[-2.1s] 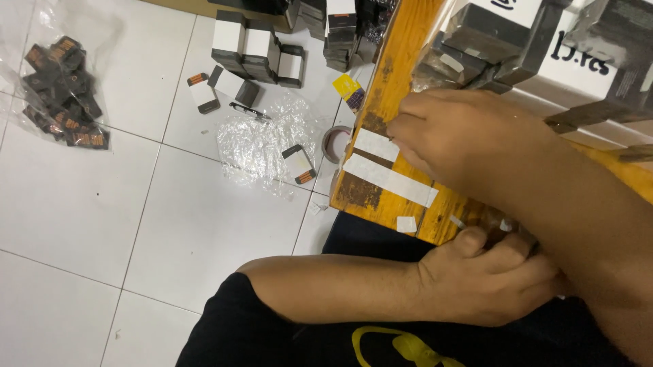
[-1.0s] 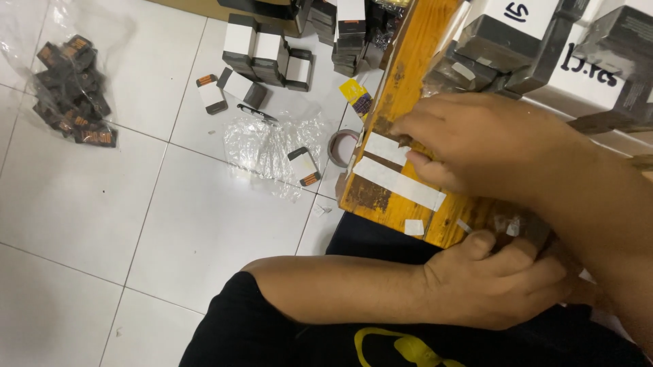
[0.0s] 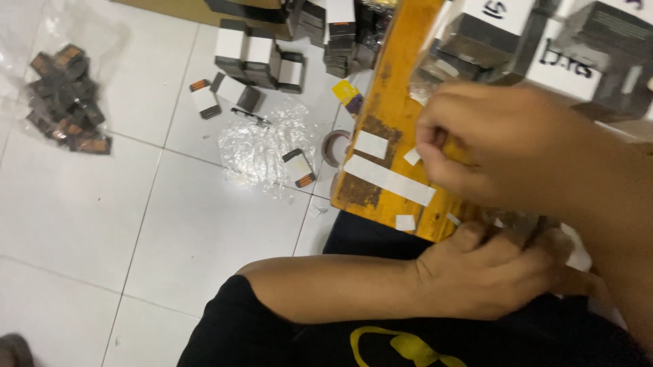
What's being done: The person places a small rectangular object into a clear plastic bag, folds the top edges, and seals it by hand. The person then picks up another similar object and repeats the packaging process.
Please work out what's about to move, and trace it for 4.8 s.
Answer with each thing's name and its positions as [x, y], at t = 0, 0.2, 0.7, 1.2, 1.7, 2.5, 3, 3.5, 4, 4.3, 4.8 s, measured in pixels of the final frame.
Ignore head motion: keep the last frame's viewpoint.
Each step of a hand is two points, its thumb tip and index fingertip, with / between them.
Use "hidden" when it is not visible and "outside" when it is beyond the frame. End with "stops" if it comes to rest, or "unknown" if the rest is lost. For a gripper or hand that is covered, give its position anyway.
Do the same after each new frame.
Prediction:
black and white card bundle in clear plastic wrap: [531, 232] [555, 229] [596, 246] [630, 250] [631, 253] [597, 245] [602, 246] [640, 267] [626, 285] outside outside
small piece of white tape: [412, 156] [537, 193] [603, 240] [639, 273] [600, 254] [592, 253] [617, 259] hidden hidden hidden hidden
left hand: [557, 281]/[579, 254] [541, 264]/[555, 238] [583, 261]/[590, 246] [632, 278]/[620, 268] [640, 285]/[612, 282] [632, 272]/[607, 280] [609, 275]/[627, 263] [624, 294]/[634, 253] [645, 315]/outside [635, 333]/outside [627, 351]/outside
right hand: [434, 143]/[438, 153] [544, 193]/[545, 186] [612, 244]/[632, 205] [638, 288]/outside [602, 254]/[647, 272] [579, 252]/[632, 283] [585, 266]/[623, 279] [598, 278]/[624, 272] [612, 292]/[640, 269] outside outside

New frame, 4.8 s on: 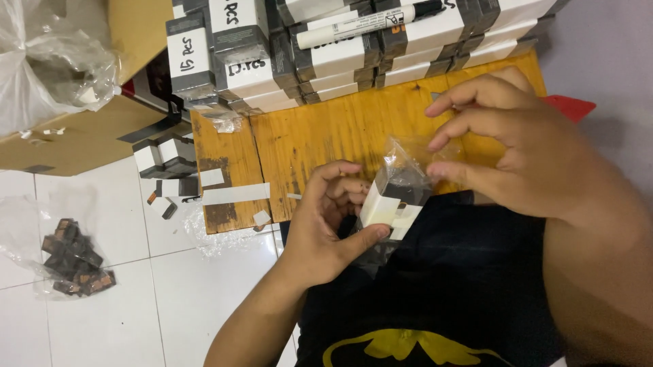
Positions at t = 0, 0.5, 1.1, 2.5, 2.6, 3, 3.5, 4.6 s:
black and white card bundle in clear plastic wrap: [392, 211] [385, 212] [386, 228] [369, 209] [370, 211] [371, 224] [377, 217] [378, 221]
left hand: [388, 231]/[360, 169] [387, 238]/[356, 191] [381, 252]/[361, 200] [364, 195]/[345, 139] [365, 194]/[354, 148] [369, 208]/[368, 171] [373, 207]/[374, 172] [376, 224]/[384, 179]
right hand: [434, 173]/[434, 152] [419, 229]/[426, 167] [505, 139]/[503, 73] [420, 157]/[420, 123] [422, 165]/[415, 168] [429, 209]/[431, 207] [436, 195]/[438, 189] [431, 171]/[398, 143]

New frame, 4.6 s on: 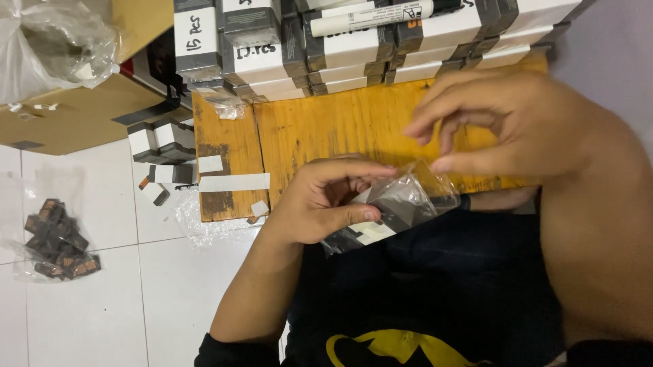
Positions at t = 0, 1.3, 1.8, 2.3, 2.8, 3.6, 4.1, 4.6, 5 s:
black and white card bundle in clear plastic wrap: [383, 214] [376, 201] [373, 188] [377, 177] [384, 179] [386, 181] [382, 187] stops
left hand: [380, 217]/[392, 172] [384, 201]/[379, 162] [370, 179]/[356, 144] [370, 171]/[344, 130] [376, 174]/[355, 132] [379, 180]/[353, 141] [373, 184]/[369, 145] [376, 183]/[389, 163] [380, 186]/[379, 161]
right hand: [440, 166]/[409, 135] [430, 163]/[428, 139] [479, 97]/[525, 53] [391, 176]/[423, 124] [395, 178]/[426, 124] [395, 183]/[421, 134] [391, 189]/[414, 132] [393, 191]/[413, 134] [393, 195]/[418, 137]

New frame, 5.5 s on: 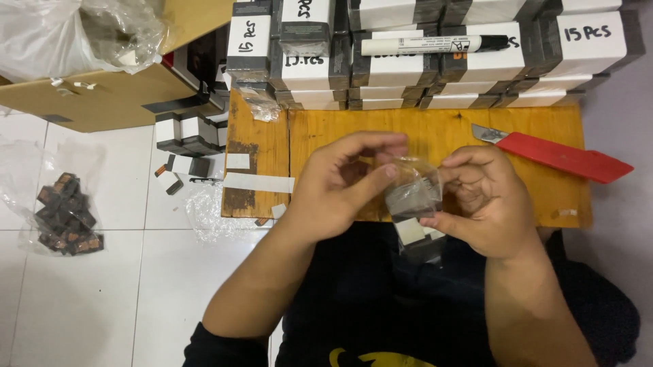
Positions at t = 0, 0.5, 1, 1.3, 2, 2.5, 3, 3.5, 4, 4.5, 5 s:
black and white card bundle in clear plastic wrap: [416, 216] [435, 225] [435, 233] [433, 238] [430, 233] [424, 217] [426, 211] [427, 215] [423, 214] [424, 200] [407, 214]
left hand: [396, 174]/[404, 141] [398, 183]/[394, 178] [401, 204]/[412, 180] [402, 210]/[407, 192] [377, 206]/[381, 205] [409, 194]/[403, 180] [416, 184]/[418, 169] [425, 198]/[427, 180] [417, 197]/[421, 182] [430, 206]/[417, 162] [407, 220]/[417, 189]
right hand: [422, 223]/[448, 166] [432, 216]/[432, 165] [430, 221]/[419, 171] [427, 229]/[417, 186] [425, 231]/[415, 187] [424, 209]/[436, 165] [425, 208]/[441, 162] [427, 209]/[443, 165] [423, 212]/[443, 167] [441, 194]/[472, 152] [484, 145]/[455, 129]

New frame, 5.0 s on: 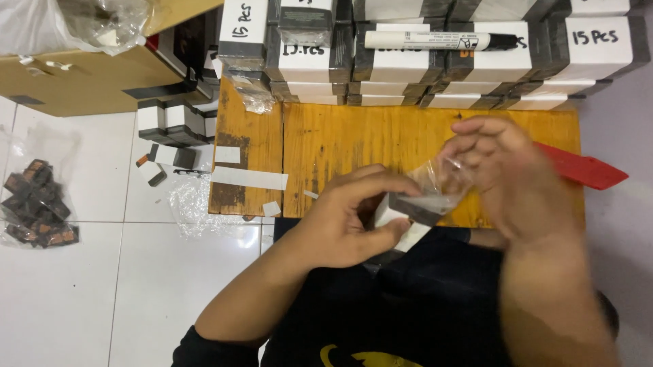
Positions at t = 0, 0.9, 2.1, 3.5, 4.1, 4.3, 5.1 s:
left hand: [407, 224]/[420, 192] [411, 234]/[426, 207] [408, 204]/[411, 172] [414, 216]/[418, 183] [415, 217]/[399, 178] [415, 211]/[415, 164] [421, 206]/[427, 192]
right hand: [486, 147]/[457, 130] [444, 190]/[459, 198] [420, 183]/[457, 162] [419, 220]/[434, 176] [426, 204]/[434, 184] [423, 205]/[429, 186] [441, 175]/[429, 150]

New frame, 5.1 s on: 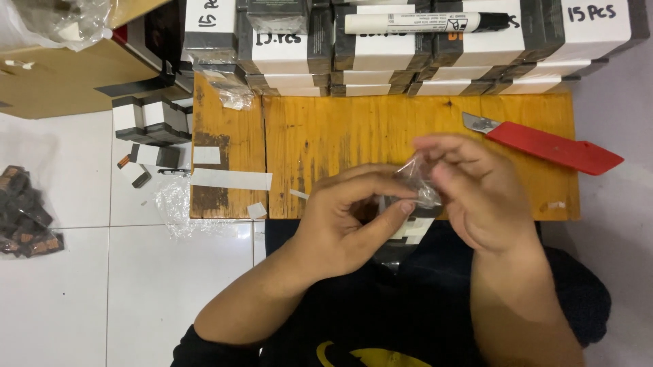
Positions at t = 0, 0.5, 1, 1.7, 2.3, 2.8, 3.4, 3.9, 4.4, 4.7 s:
black and white card bundle in clear plastic wrap: [411, 212] [412, 211] [423, 213] [421, 165] [415, 171] [417, 169] [415, 174] [422, 168] stops
left hand: [412, 208]/[418, 193] [409, 203]/[407, 192] [426, 229]/[421, 216] [422, 162]/[408, 115] [425, 157]/[427, 145] [423, 155]/[427, 143] [418, 163]/[422, 152] [419, 167]/[422, 162] [415, 186]/[422, 164] [414, 183]/[425, 166]
right hand: [433, 170]/[419, 143] [417, 161]/[405, 165] [442, 224]/[447, 192] [433, 158]/[436, 139] [424, 151]/[434, 147] [429, 159]/[438, 146] [429, 157]/[432, 153] [417, 167]/[433, 164] [425, 167]/[428, 174] [420, 171]/[433, 177]

